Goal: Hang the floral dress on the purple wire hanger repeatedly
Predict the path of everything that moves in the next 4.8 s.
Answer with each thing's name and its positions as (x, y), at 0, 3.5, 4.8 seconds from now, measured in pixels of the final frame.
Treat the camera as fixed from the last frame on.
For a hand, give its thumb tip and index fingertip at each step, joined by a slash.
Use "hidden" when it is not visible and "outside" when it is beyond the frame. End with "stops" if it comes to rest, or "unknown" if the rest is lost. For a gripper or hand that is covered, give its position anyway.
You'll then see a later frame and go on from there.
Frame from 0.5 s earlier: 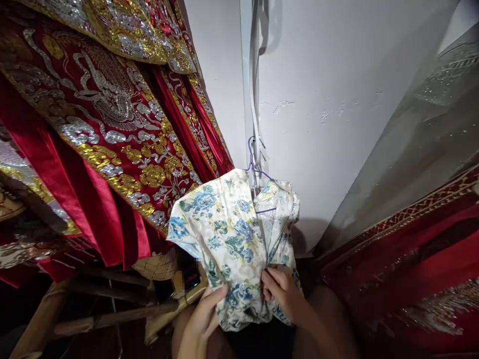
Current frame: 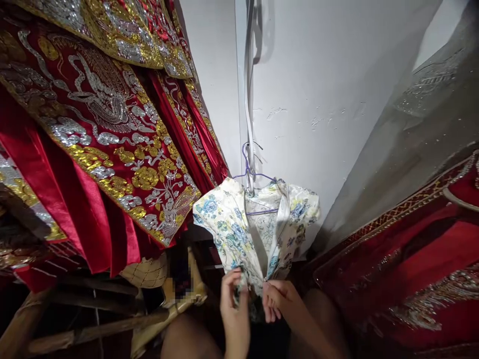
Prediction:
white and blue floral dress: (253, 234) (257, 299) (248, 256)
left hand: (240, 284)/(234, 277) (238, 302)/(221, 313) (208, 208)/(212, 200)
right hand: (260, 283)/(264, 308) (262, 253)/(264, 261) (270, 214)/(277, 221)

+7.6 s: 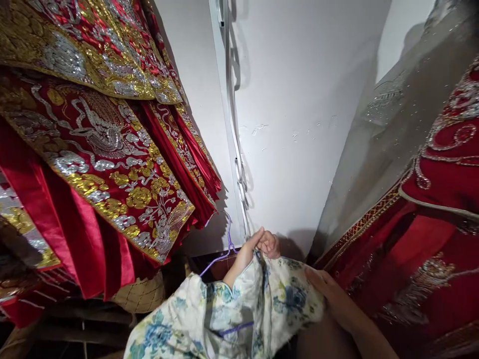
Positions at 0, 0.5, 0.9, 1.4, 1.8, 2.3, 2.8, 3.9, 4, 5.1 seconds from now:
white and blue floral dress: (228, 314) (264, 261) (244, 246) (231, 253) (230, 251) (231, 254) (243, 244) (252, 242) (250, 242) (253, 246)
purple wire hanger: (231, 279) (264, 196) (241, 204) (248, 202) stops
right hand: (301, 264)/(290, 268) (328, 209)/(312, 208) (306, 213)/(293, 215) (261, 265)/(263, 277) (254, 267)/(256, 277) (259, 275)/(267, 293) (257, 278)/(258, 296) (265, 273)/(265, 293) (266, 262)/(266, 279) (250, 216)/(250, 227)

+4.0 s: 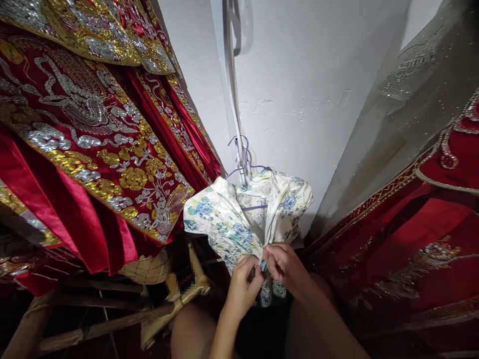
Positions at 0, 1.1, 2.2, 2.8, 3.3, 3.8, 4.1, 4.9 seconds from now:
white and blue floral dress: (249, 225) (251, 230) (270, 250) (254, 273) (265, 306) (262, 285) (257, 264) (233, 241)
left hand: (258, 268)/(258, 278) (244, 188)/(245, 194) (230, 229)/(230, 232) (297, 323)/(309, 305) (261, 265)/(268, 279) (216, 290)/(213, 284) (205, 253)/(211, 246) (206, 199)/(211, 196)
right hand: (264, 245)/(263, 260) (248, 200)/(249, 211) (271, 266)/(281, 281) unknown

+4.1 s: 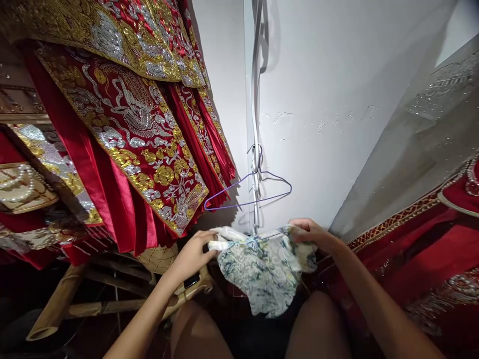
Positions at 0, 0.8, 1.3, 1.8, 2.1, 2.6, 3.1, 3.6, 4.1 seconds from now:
white and blue floral dress: (263, 267) (242, 242) (241, 242) (282, 239) (273, 239) (275, 234) (266, 240) (270, 225) (288, 249)
purple wire hanger: (251, 188) (259, 192) (264, 192) (272, 185) (266, 188) (263, 187) (258, 187) (261, 178) (259, 196)
left hand: (215, 250)/(221, 243) (221, 198)/(226, 197) (232, 186)/(239, 181) (239, 189)/(243, 190) (232, 188)/(233, 183) (226, 196)/(229, 191) (218, 216)/(214, 213) (227, 226)/(220, 211) (235, 216)/(225, 186)
right hand: (294, 242)/(291, 236) (275, 222)/(263, 209) (283, 225)/(272, 203) (315, 195)/(321, 174) (312, 197)/(305, 194) unknown

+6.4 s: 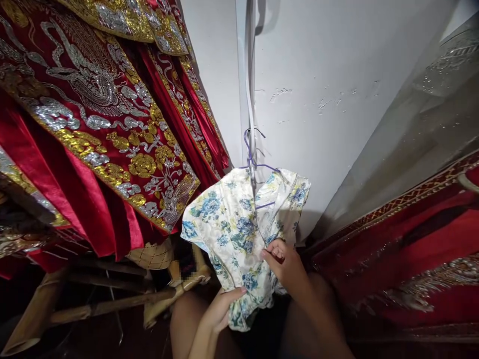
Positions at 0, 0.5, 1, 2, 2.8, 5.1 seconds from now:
white and blue floral dress: (243, 237) (239, 238) (238, 237) (236, 230) (241, 221) (265, 216)

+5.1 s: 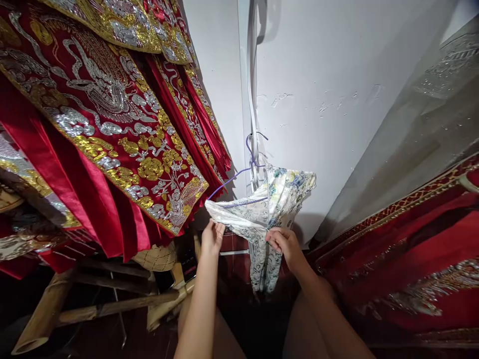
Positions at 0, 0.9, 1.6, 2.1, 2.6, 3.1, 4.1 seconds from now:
white and blue floral dress: (268, 217) (276, 274) (244, 276) (245, 292) (269, 270) (246, 249) (267, 248)
purple wire hanger: (251, 182) (251, 182) (251, 182) (251, 182) (251, 182) (251, 182) (267, 184)
left hand: (218, 216)/(218, 218) (286, 247)/(286, 252) (241, 238)/(244, 242) (234, 240)/(248, 232) (235, 286)/(231, 276) (213, 257)/(211, 262) (223, 185)/(228, 184)
right hand: (270, 231)/(268, 242) (276, 251)/(273, 254) (237, 258)/(237, 241) (258, 287)/(250, 282) (288, 260)/(292, 261) (265, 202)/(264, 203) (302, 202)/(314, 176)

